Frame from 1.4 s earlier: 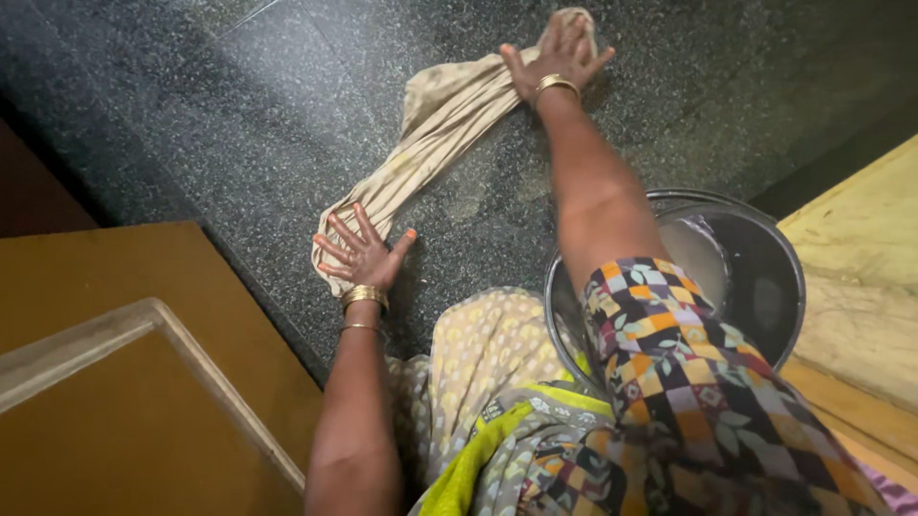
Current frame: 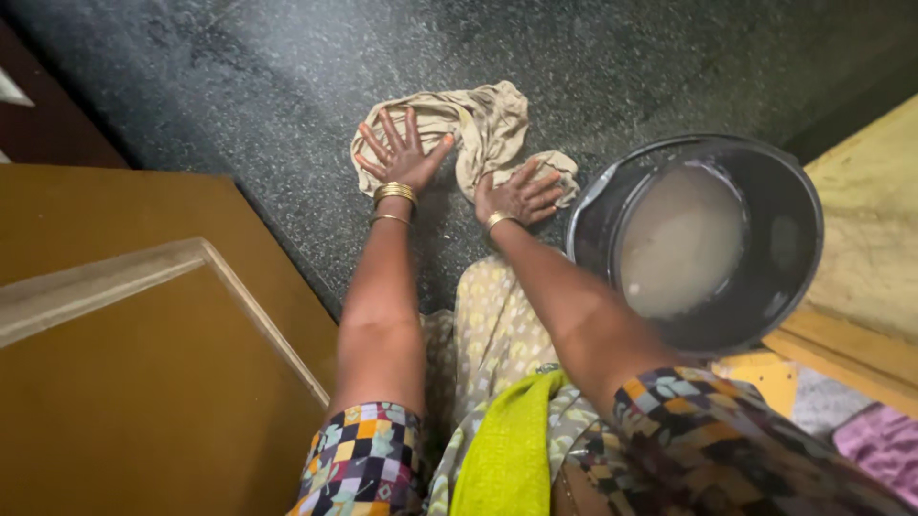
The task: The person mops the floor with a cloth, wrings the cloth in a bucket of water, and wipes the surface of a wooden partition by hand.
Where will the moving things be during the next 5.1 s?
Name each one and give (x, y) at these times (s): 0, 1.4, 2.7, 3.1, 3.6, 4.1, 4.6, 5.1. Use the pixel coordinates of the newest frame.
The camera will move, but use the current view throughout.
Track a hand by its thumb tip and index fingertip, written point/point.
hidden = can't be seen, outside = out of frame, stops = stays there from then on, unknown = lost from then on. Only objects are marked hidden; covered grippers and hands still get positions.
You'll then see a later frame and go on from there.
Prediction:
beige mopping cloth: (480, 129) (404, 93) (397, 141) (374, 114) (301, 167) (328, 188) (350, 209) (331, 186)
left hand: (452, 139)/(407, 108) (423, 106)/(380, 87) (422, 234)/(384, 213) (428, 236)/(389, 211) (432, 239)/(374, 216) (433, 241)/(377, 211) stops
right hand: (487, 172)/(540, 157) (433, 148)/(428, 93) (419, 136)/(419, 79) (330, 36)/outside (166, 128)/(132, 98) (237, 182)/(207, 153) (317, 261)/(288, 251) (290, 216)/(257, 208)

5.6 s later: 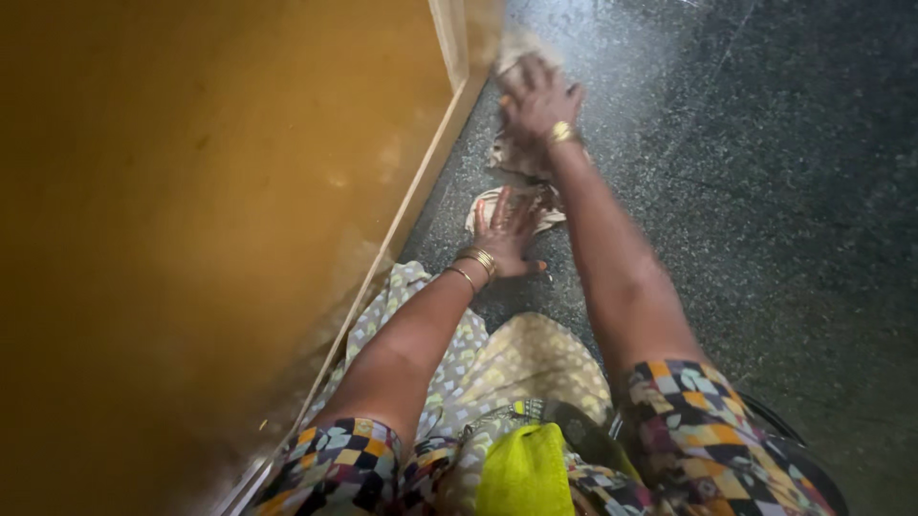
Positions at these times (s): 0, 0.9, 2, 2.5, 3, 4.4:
beige mopping cloth: (522, 155) (574, 172) (561, 214) (554, 197) (578, 166) (599, 161)
left hand: (543, 271)/(537, 207) (544, 268)/(538, 204) (536, 243)/(544, 191) (557, 253)/(549, 185) (572, 219)/(566, 156) (561, 226)/(565, 161)
right hand: (495, 110)/(497, 82) (538, 137)/(557, 103) (552, 206)/(598, 188) (565, 176)/(573, 184) (590, 137)/(613, 124) (594, 132)/(633, 98)

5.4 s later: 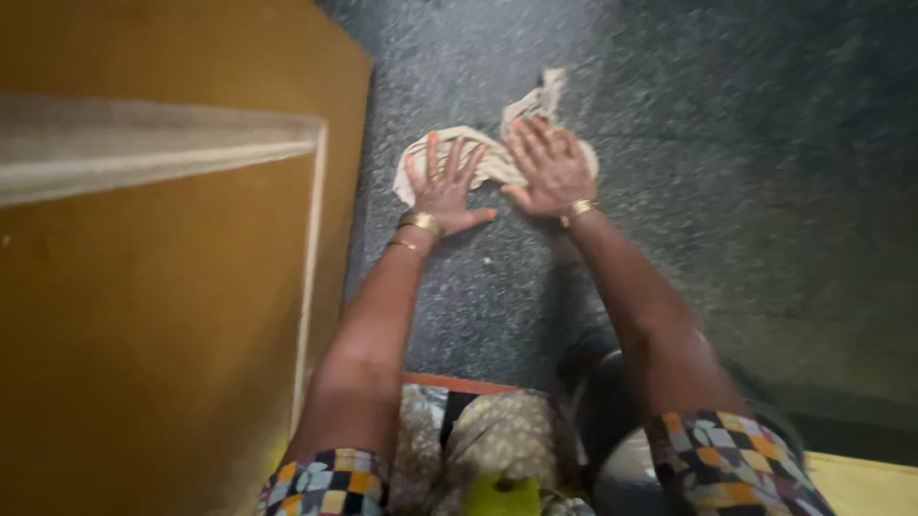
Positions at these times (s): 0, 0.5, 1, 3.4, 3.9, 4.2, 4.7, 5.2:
beige mopping cloth: (502, 153) (501, 162) (483, 204) (422, 255) (438, 259) (473, 223) (475, 202) (564, 180)
left hand: (495, 219)/(484, 147) (501, 219)/(484, 150) (490, 245)/(469, 199) (420, 286)/(399, 253) (429, 276)/(402, 241) (446, 244)/(418, 210) (442, 251)/(428, 219) (436, 241)/(416, 210)

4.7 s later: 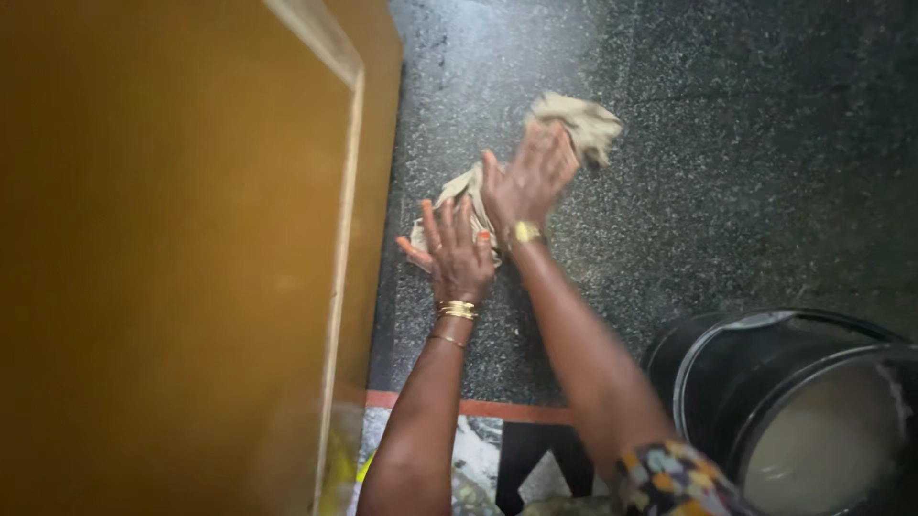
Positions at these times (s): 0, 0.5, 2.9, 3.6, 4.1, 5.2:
beige mopping cloth: (516, 175) (611, 141) (701, 142) (532, 147) (907, 264) (804, 259)
left hand: (485, 233)/(466, 199) (477, 224)/(453, 192) (478, 217)/(452, 187) (484, 214)/(457, 181) (488, 205)/(460, 175) (479, 213)/(453, 181)
right hand: (492, 150)/(542, 121) (695, 53)/(735, 29) (807, 103)/(831, 106) (534, 175)/(512, 130) (912, 253)/outside (789, 250)/(800, 234)

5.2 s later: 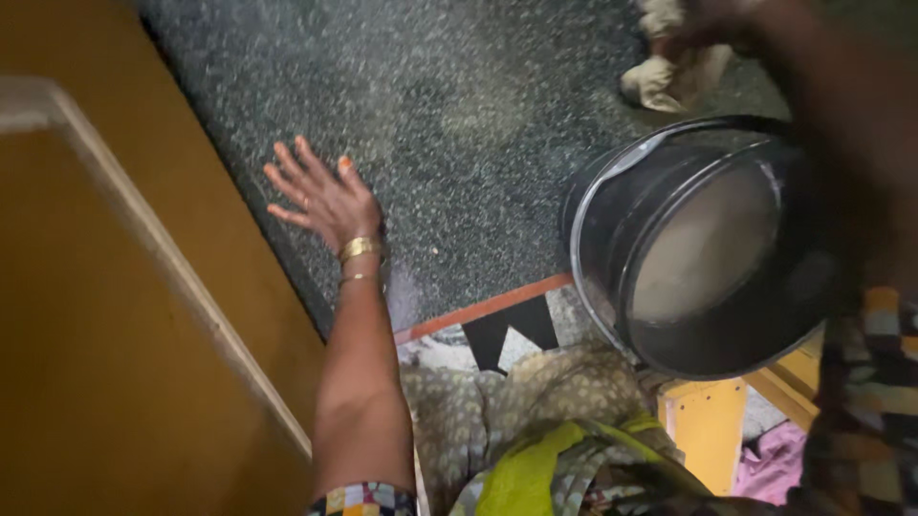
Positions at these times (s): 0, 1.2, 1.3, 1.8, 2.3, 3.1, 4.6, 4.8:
beige mopping cloth: (677, 64) (461, 171) (445, 179) (500, 224) (566, 369) stops
black plastic bucket: (703, 247) (703, 247) (703, 247) (703, 247) (725, 232) (663, 368) (457, 475) (457, 474)
left hand: (342, 163)/(295, 142) (403, 195)/(382, 156) (423, 224)/(409, 185) (512, 290)/(493, 254) (650, 265)/(621, 206) (591, 440)/(588, 405) outside outside

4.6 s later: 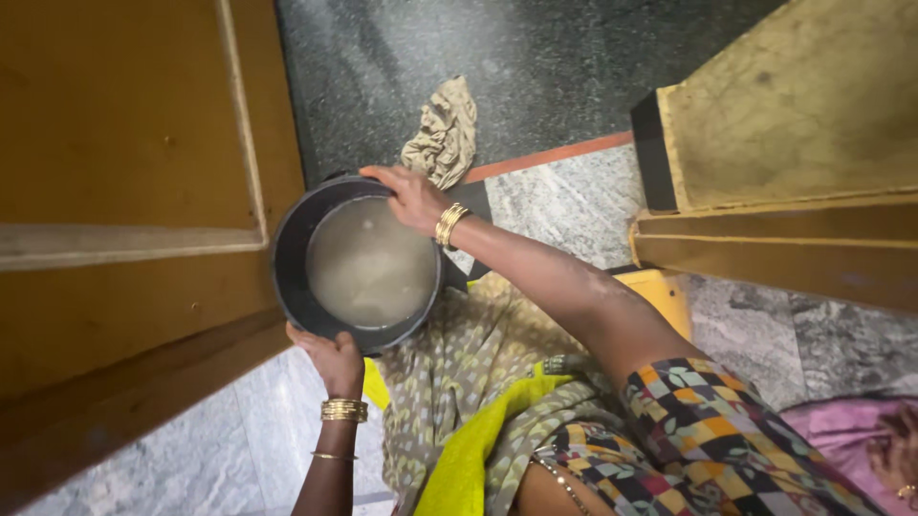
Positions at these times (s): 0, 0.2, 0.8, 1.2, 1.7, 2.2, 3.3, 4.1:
beige mopping cloth: (445, 136) (445, 136) (442, 134) (493, 151) (346, 216) (374, 234) (325, 247) (367, 232)
left hand: (343, 333)/(289, 322) (345, 335)/(290, 325) (340, 331)/(288, 323) (336, 327)/(284, 313) (362, 290)/(302, 258) (367, 265)/(360, 241) (378, 240)/(380, 231) (357, 239)/(344, 217)
right hand: (395, 196)/(365, 167) (387, 191)/(362, 166) (432, 178)/(416, 148) (490, 155)/(497, 140) (373, 214)/(370, 186) (402, 254)/(399, 245) (213, 282)/(226, 267) (416, 266)/(413, 254)

